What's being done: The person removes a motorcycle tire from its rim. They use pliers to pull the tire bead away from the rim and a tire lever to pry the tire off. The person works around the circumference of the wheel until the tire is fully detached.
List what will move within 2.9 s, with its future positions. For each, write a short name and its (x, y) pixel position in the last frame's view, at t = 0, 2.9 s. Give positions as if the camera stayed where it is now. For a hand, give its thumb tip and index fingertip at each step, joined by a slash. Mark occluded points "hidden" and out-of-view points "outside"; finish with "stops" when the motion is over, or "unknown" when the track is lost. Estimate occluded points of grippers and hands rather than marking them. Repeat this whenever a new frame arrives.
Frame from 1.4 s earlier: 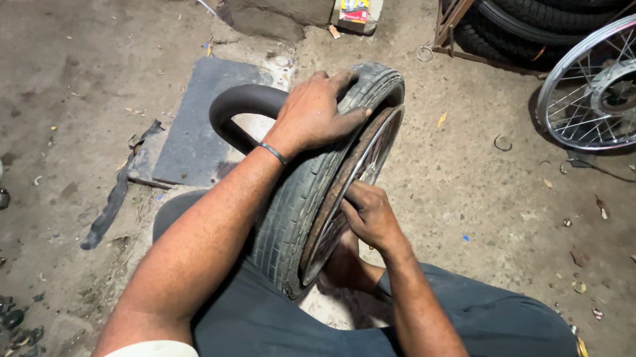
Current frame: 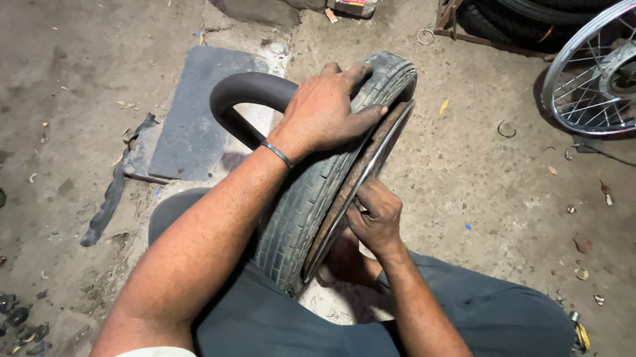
left hand: (377, 113)/(364, 66) (366, 110)/(355, 82)
right hand: (349, 199)/(349, 188) (337, 207)/(337, 191)

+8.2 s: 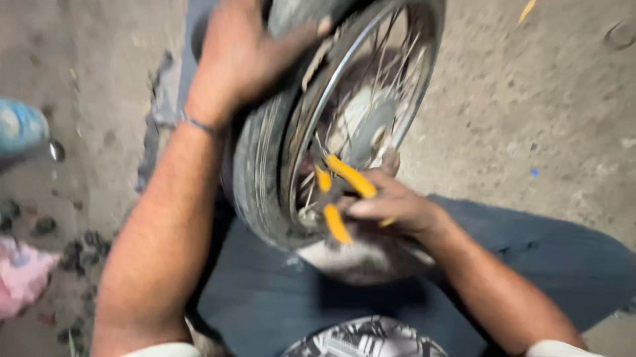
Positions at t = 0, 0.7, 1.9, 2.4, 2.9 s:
spoked motorcycle wheel with tire: (333, 114) (333, 106) (332, 97) stops
yellow-handled pliers: (338, 186) (421, 144) (472, 164) stops
right hand: (359, 205)/(332, 197) (403, 166)/(377, 159) (321, 137)/(327, 130) (319, 143)/(323, 131) (316, 135)/(324, 134)

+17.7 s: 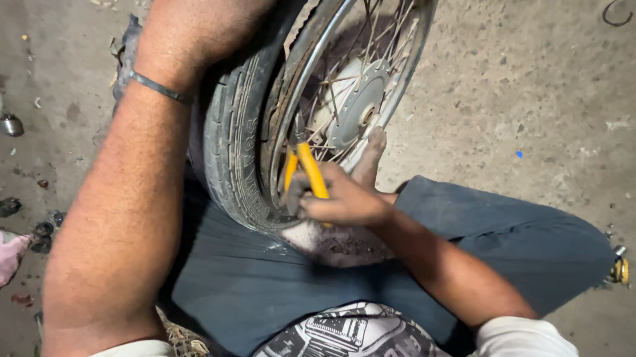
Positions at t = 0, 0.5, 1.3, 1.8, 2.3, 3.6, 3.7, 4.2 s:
yellow-handled pliers: (303, 162) (320, 168) (444, 121) stops
right hand: (314, 203)/(297, 204) (313, 207)/(299, 207) (305, 120)/(308, 96) (309, 106)/(314, 91) (309, 104)/(309, 96) (304, 89)/(294, 89) (303, 96)/(297, 87) (306, 100)/(298, 86)

